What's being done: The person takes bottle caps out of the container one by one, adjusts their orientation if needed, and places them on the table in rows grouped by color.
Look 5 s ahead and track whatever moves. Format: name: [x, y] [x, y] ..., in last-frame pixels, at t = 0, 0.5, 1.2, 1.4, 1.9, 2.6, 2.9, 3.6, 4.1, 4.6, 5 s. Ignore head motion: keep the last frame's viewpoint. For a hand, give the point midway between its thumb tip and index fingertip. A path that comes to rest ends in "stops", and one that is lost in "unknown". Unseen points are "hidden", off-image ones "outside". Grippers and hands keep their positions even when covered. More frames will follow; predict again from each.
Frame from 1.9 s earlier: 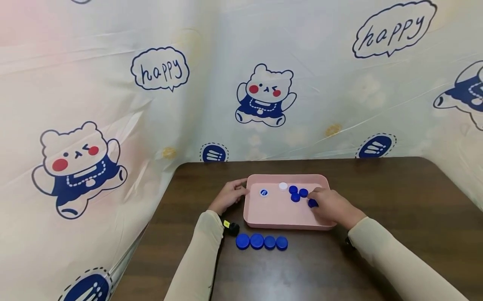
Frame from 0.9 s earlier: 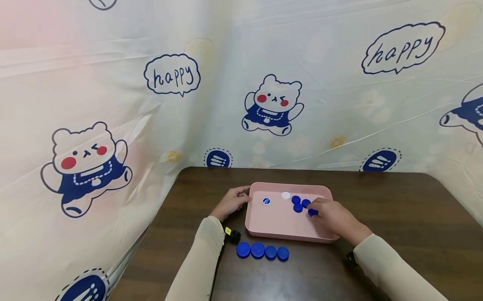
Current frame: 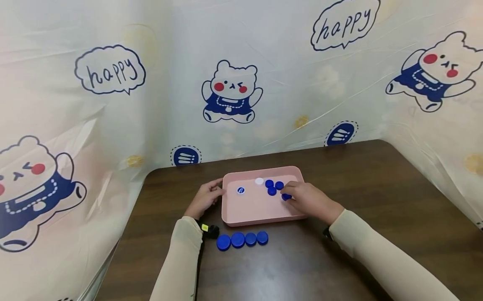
blue bottle cap: [286, 196] [286, 199] [289, 204] [287, 206] [285, 211] [281, 219] [279, 223] [276, 230] [276, 232] [274, 235] [273, 235]
right hand: [277, 200] [277, 203] [280, 209] [279, 210] [277, 215] [273, 223] [270, 227] [267, 233] [267, 235] [265, 237] [265, 238]

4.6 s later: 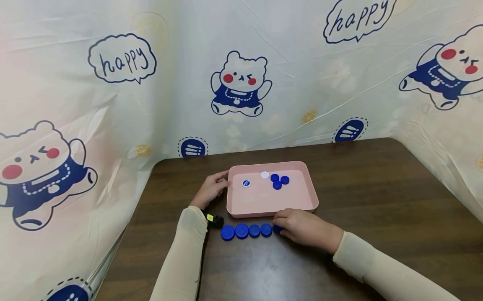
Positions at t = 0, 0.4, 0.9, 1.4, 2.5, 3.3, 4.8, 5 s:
right hand: [269, 230] [269, 231] [268, 231] [268, 230] [269, 197] [271, 187] [269, 194] [269, 195]

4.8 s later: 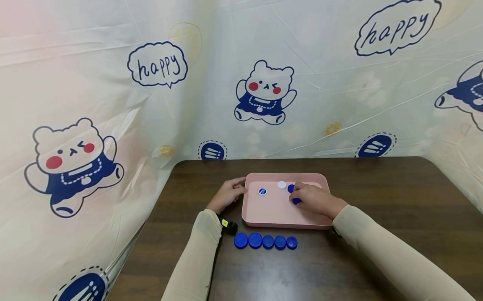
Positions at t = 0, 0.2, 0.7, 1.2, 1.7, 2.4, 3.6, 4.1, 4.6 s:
blue bottle cap: [296, 201] [296, 201] [298, 201] [297, 199] [298, 198] [301, 204] [306, 218] [308, 224] [309, 229]
right hand: [287, 204] [287, 205] [287, 204] [287, 202] [287, 203] [291, 209] [296, 222] [298, 227] [299, 232]

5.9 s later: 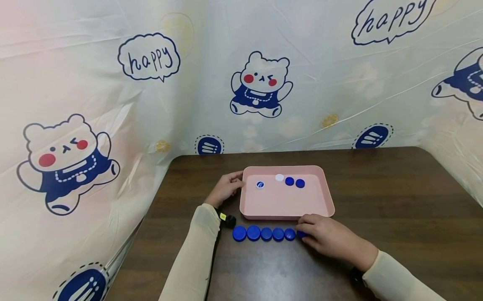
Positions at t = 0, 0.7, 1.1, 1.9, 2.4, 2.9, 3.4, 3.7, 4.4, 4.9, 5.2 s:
right hand: [292, 237] [291, 238] [291, 238] [291, 238] [291, 239] [291, 232] [283, 220] [277, 215] [276, 208] [283, 193] [286, 186]

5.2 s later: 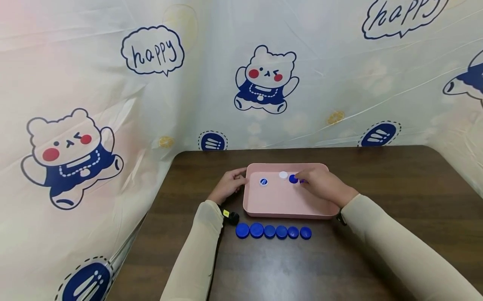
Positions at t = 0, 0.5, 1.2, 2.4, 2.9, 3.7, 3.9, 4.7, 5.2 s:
blue bottle cap: [303, 181] [304, 180] [304, 182] [308, 184] [309, 187] [312, 190] [313, 192] [317, 199] [321, 205]
right hand: [290, 184] [294, 175] [292, 178] [297, 185] [299, 189] [302, 193] [303, 195] [307, 201] [311, 208]

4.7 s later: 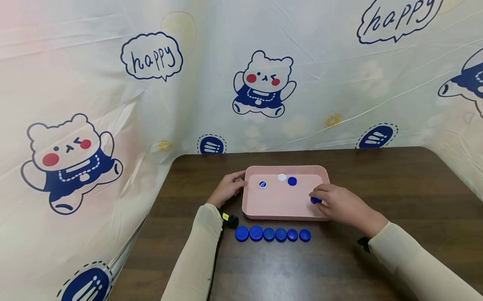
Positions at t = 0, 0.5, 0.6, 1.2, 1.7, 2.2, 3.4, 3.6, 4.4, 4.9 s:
blue bottle cap: [315, 200] [320, 206] [322, 207] [326, 214] [325, 220] [322, 228] [317, 237] stops
right hand: [306, 203] [310, 209] [312, 210] [317, 217] [316, 224] [313, 231] [309, 239] stops

